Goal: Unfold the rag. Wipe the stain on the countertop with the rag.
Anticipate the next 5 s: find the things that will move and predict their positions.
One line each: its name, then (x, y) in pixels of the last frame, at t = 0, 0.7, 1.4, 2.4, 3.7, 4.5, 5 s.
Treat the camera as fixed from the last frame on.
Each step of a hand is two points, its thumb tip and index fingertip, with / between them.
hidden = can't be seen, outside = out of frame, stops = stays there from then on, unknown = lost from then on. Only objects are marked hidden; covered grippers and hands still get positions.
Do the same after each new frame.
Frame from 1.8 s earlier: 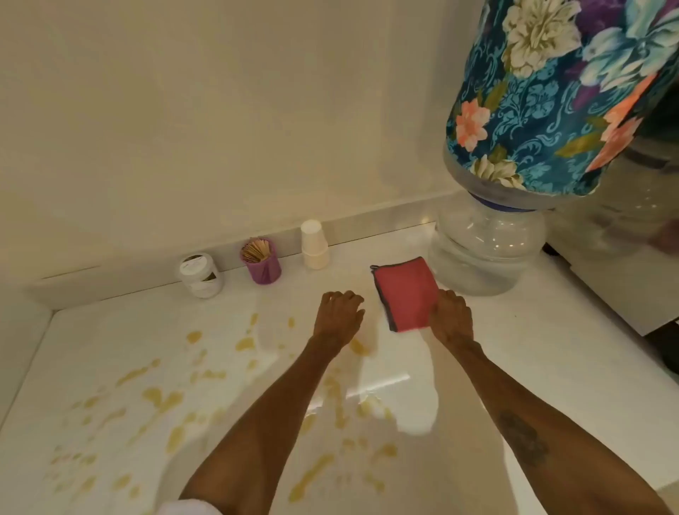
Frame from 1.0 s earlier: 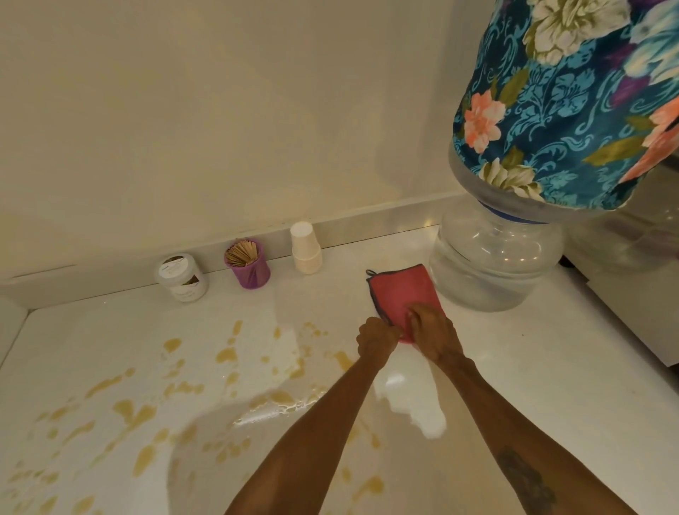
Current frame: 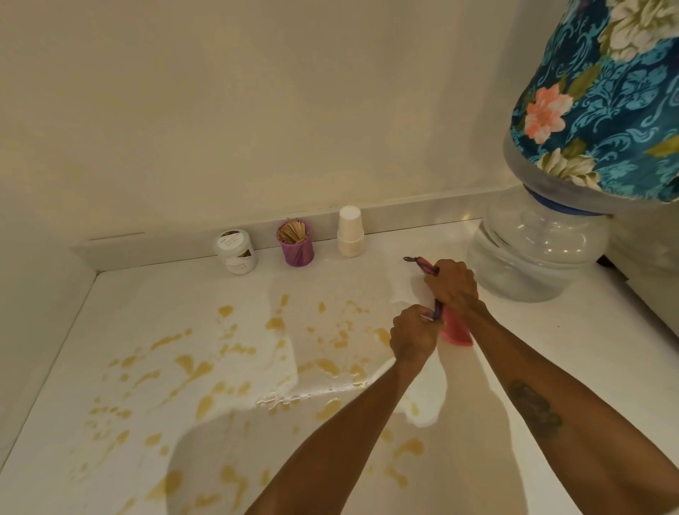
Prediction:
red rag with dark trim: (447, 306) (435, 271) (402, 312) (381, 325) (274, 331) (223, 346) (190, 334)
left hand: (445, 319)/(435, 316) (377, 260)/(380, 264) (341, 303)/(361, 283) (226, 297)/(227, 281) (75, 384)/(69, 364) (68, 384)/(66, 361) (63, 386)/(69, 361)
right hand: (432, 274)/(437, 282) (435, 280)/(436, 276) (381, 330)/(392, 335) (372, 315)/(374, 300) (252, 337)/(248, 310) (203, 354)/(193, 333) (159, 336)/(157, 313)

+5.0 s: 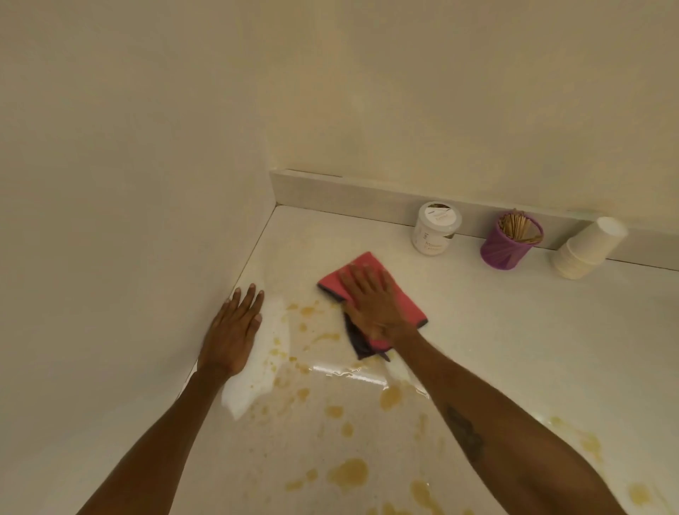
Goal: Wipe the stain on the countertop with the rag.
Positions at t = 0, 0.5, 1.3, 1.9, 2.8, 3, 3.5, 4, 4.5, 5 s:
red rag with dark trim: (371, 304) (400, 323) (371, 302) (292, 399) outside (397, 470) (340, 474) (425, 411) (524, 503) outside
left hand: (256, 315)/(258, 290) (256, 315)/(257, 290) (256, 312)/(258, 289) (253, 318)/(253, 294) (250, 337)/(250, 310) (251, 340)/(246, 314) (251, 339)/(249, 314) (284, 371)/(281, 340) stops
right hand: (346, 297)/(345, 270) (372, 318)/(359, 289) (344, 304)/(332, 277) (259, 414)/(246, 380) outside/(275, 465) (368, 448)/(384, 405) (316, 471)/(325, 422) (396, 394)/(408, 361) (488, 459)/(503, 420) outside/(483, 499)

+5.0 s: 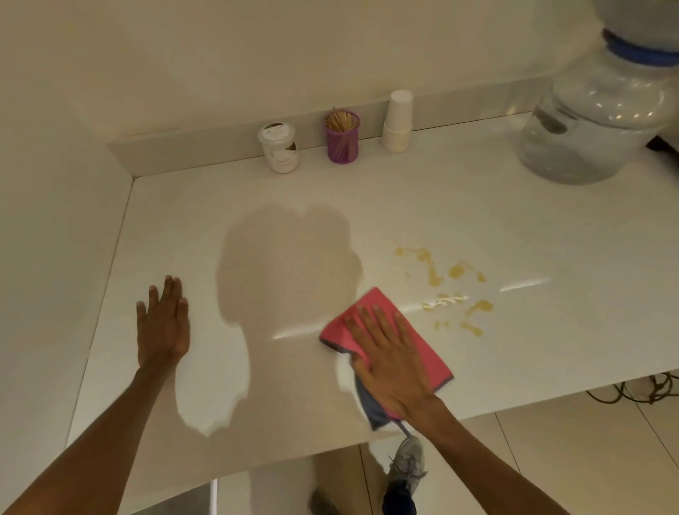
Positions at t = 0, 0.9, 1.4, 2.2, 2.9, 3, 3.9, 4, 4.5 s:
red rag with dark trim: (385, 356) (499, 311) (398, 313) (338, 298) (471, 238) (448, 239) (443, 204) (411, 202) (358, 281)
right hand: (357, 349)/(353, 317) (471, 288)/(472, 264) (372, 312)/(367, 286) (315, 300)/(313, 278) (444, 222)/(459, 206) (425, 227)/(436, 208) (416, 192)/(431, 177) (388, 194)/(399, 176) (341, 283)/(330, 257)

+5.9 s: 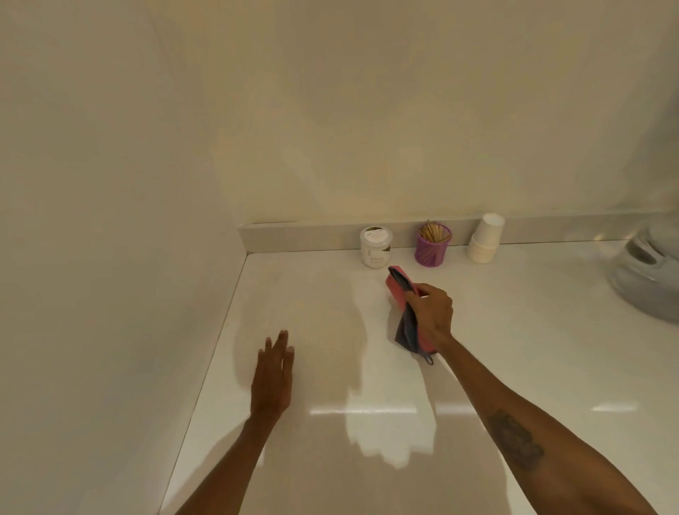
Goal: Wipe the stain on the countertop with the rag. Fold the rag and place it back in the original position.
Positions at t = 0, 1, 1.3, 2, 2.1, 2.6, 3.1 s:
red rag with dark trim: (412, 312) (408, 334) (468, 326) (621, 313) (629, 311) (609, 310) (607, 307)
left hand: (292, 349)/(286, 330) (383, 318)/(386, 316) (443, 307)/(440, 303) (590, 295)/(579, 293) (598, 295)/(587, 292) (585, 294)/(575, 292) (579, 292)/(559, 284)
right hand: (406, 293)/(405, 293) (437, 309)/(430, 309) (486, 315)/(481, 300) (650, 298)/(633, 283) (652, 292)/(638, 286) (635, 288)/(626, 281) (625, 295)/(624, 288)

